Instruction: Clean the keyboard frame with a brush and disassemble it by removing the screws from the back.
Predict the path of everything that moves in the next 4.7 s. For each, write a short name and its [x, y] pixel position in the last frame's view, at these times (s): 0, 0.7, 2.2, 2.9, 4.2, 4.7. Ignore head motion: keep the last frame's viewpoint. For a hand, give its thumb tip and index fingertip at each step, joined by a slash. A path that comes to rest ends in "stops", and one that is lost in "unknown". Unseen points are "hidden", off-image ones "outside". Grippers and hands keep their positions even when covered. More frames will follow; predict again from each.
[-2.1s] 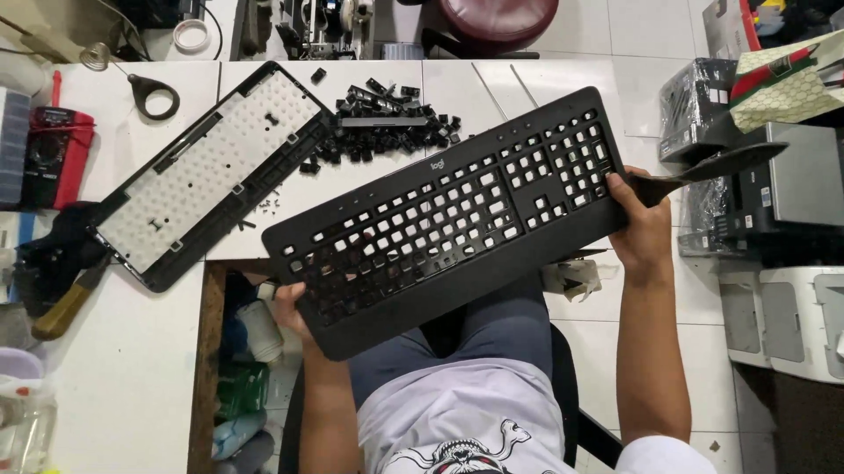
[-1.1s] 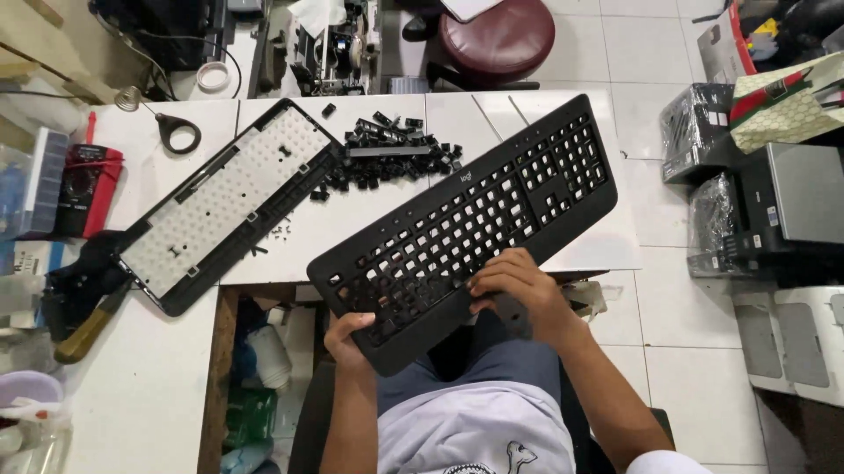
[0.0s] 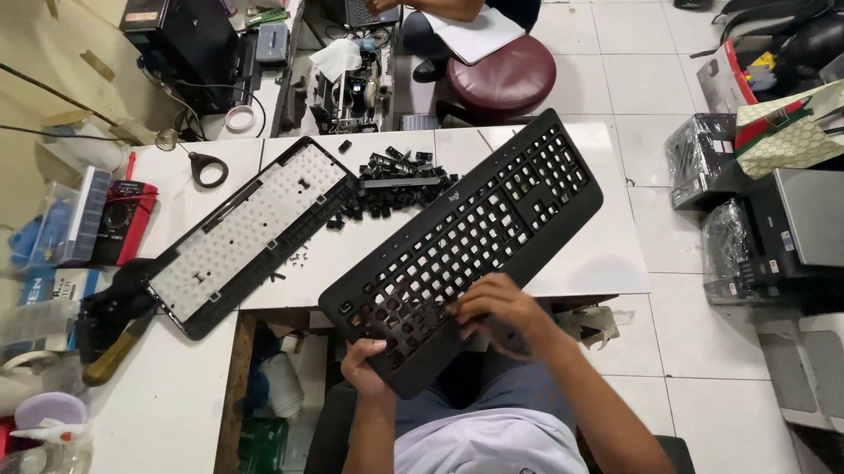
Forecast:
black keyboard top frame: [463, 250] [448, 251] [476, 304] [542, 294] [544, 285] [543, 284]
keyboard base with white membrane: [249, 237] [249, 237] [249, 237] [249, 237] [236, 236] [216, 234]
dark-handled paintbrush: [502, 336] [647, 234] [540, 231] stops
left hand: [380, 340]/[373, 319] [348, 341]/[342, 304] [374, 349]/[374, 340] [168, 331]/[155, 332] [180, 283]/[163, 303] [161, 286]/[123, 311]
right hand: [467, 325]/[461, 319] [620, 237]/[636, 227] [574, 293]/[571, 287] [632, 312]/[636, 302] [632, 307]/[635, 300] [627, 304]/[633, 299]

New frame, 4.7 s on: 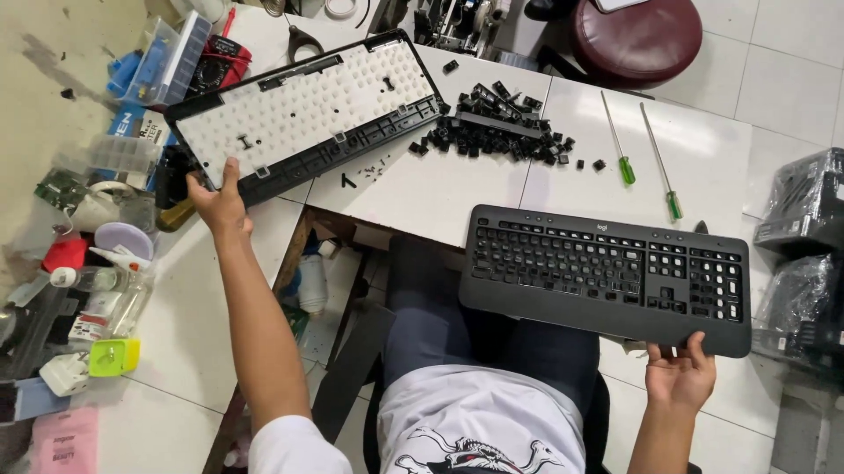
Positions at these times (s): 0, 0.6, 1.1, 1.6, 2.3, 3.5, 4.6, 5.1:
black keyboard top frame: [607, 279] [605, 276] [732, 288] [823, 329] [643, 276] [511, 223] stops
keyboard base with white membrane: [306, 118] [285, 130] [383, 143] [511, 225] [501, 220] hidden hidden hidden
left hand: [230, 156]/[189, 169] [197, 180]/[172, 198] [264, 199]/[247, 197] [401, 229]/[389, 215] [409, 210]/[406, 213] [392, 226]/[381, 209] stops
right hand: [696, 331]/[702, 327] [695, 328]/[700, 323] [841, 390]/[840, 365] outside [731, 359]/[733, 352] [592, 285]/[642, 264] [581, 289]/[641, 265] [577, 291]/[638, 266]

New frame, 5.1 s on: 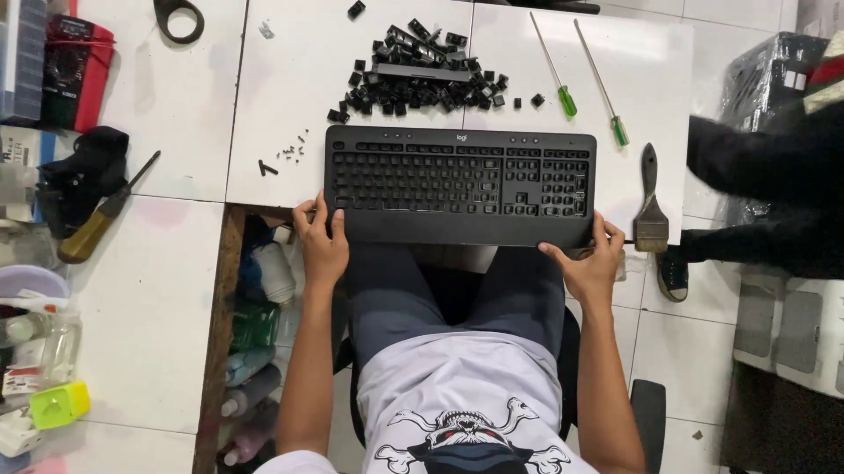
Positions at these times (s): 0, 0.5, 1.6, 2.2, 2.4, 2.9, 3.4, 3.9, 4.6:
small black rubber strip: hidden hidden hidden hidden hidden hidden [266, 180] [247, 172] [247, 172]
left hand: [337, 211]/[324, 191] [344, 209]/[322, 190] [332, 209]/[326, 200] [428, 237]/[423, 230] [430, 237]/[426, 231] [431, 243]/[429, 234] [265, 195]/[261, 186] [300, 198]/[300, 201] [337, 226]/[340, 226]
right hand: [542, 244]/[600, 207] [551, 230]/[596, 200] [599, 217]/[614, 202] [597, 218]/[612, 203] [596, 217]/[612, 204] [597, 216]/[612, 202] [590, 218]/[604, 205] [585, 222]/[599, 209] [585, 224]/[587, 225]

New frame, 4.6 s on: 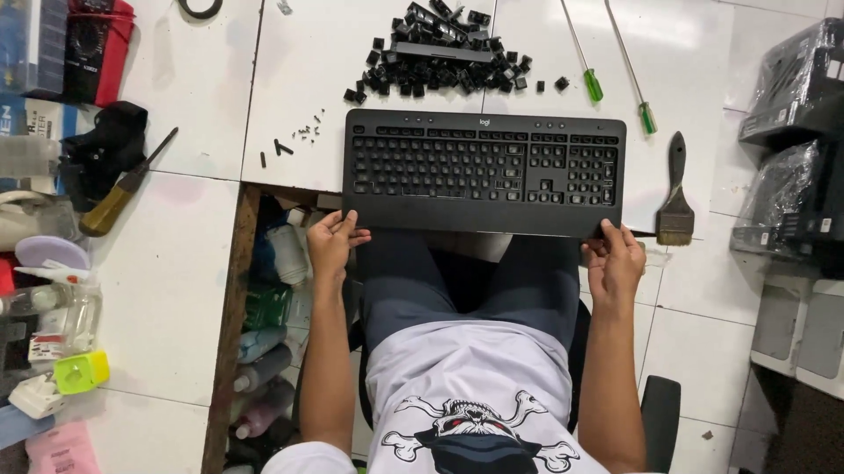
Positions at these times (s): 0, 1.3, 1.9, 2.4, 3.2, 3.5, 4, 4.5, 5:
black keyboard top frame: [483, 172] [482, 191] [479, 189] [479, 189] [479, 188] [482, 188] [482, 187] [484, 188] [498, 190]
left hand: [351, 213]/[354, 214] [429, 231]/[424, 230] [439, 232]/[433, 235] [449, 227]/[444, 228] [432, 218]/[427, 218] [416, 208]/[410, 213] [407, 206]/[398, 211] [341, 194]/[349, 200] [354, 178]/[365, 191]
right hand: [605, 220]/[607, 221] [617, 220]/[596, 251] [534, 239]/[533, 241] [573, 231]/[564, 233] [597, 231]/[589, 238] [596, 229]/[589, 239] [574, 221]/[582, 233] [572, 224]/[577, 236] [588, 231]/[594, 241]

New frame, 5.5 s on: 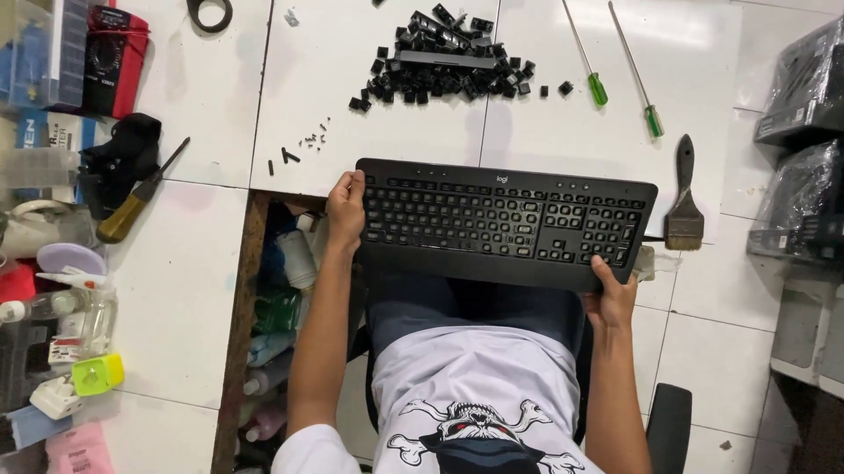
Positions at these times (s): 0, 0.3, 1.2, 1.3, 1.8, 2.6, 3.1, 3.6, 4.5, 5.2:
black keyboard top frame: [502, 224] [507, 224] [485, 217] [484, 218] [481, 236] [492, 222] [492, 198] [482, 248] [487, 202] [475, 209]
keyboard base with white membrane: hidden hidden hidden hidden hidden [497, 194] [499, 160] hidden hidden hidden
left hand: [354, 172]/[367, 185] [347, 170]/[360, 184] [331, 166]/[347, 180] [333, 166]/[347, 179] [332, 168]/[347, 186] [300, 188]/[326, 179] [308, 160]/[331, 148] [356, 174]/[361, 174] [357, 121]/[360, 124] [457, 123]/[432, 145]
right hand: [594, 250]/[600, 255] [601, 249]/[607, 255] [664, 206]/[637, 218] [659, 205]/[636, 220] [655, 206]/[631, 212] [660, 224]/[673, 210] [668, 181]/[677, 172] [600, 222]/[615, 211] [522, 129]/[546, 162] [506, 136]/[535, 170]

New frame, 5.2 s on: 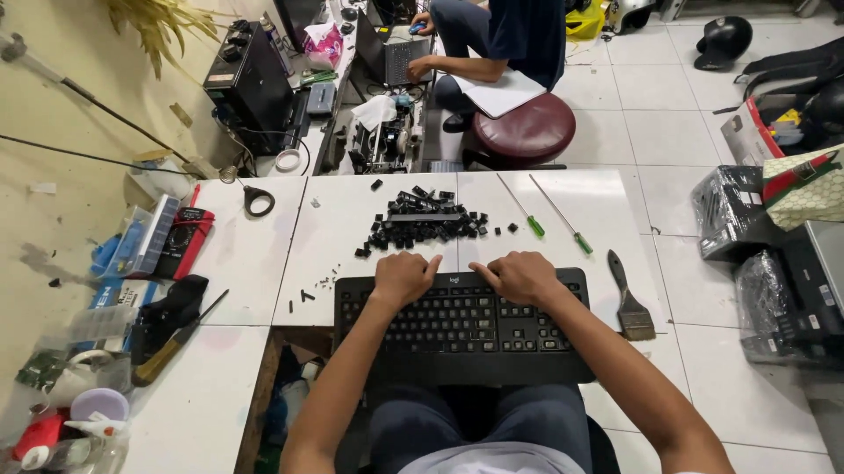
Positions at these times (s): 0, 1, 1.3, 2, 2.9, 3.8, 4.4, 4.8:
black keyboard top frame: [462, 327] [457, 325] [453, 325] [448, 320] [461, 317] [472, 289] [450, 277] [445, 284]
left hand: [438, 261]/[422, 281] [432, 252]/[420, 272] [429, 254]/[415, 276] [420, 249]/[408, 277] [365, 248]/[359, 248] [334, 247]/[353, 257] [312, 249]/[335, 267] [305, 259]/[327, 278]
right hand: [475, 265]/[504, 289] [499, 254]/[535, 284] [498, 254]/[533, 284] [526, 235]/[551, 274] [581, 263]/[566, 282] [597, 249]/[577, 264] [595, 233]/[568, 244] [584, 246]/[567, 244]

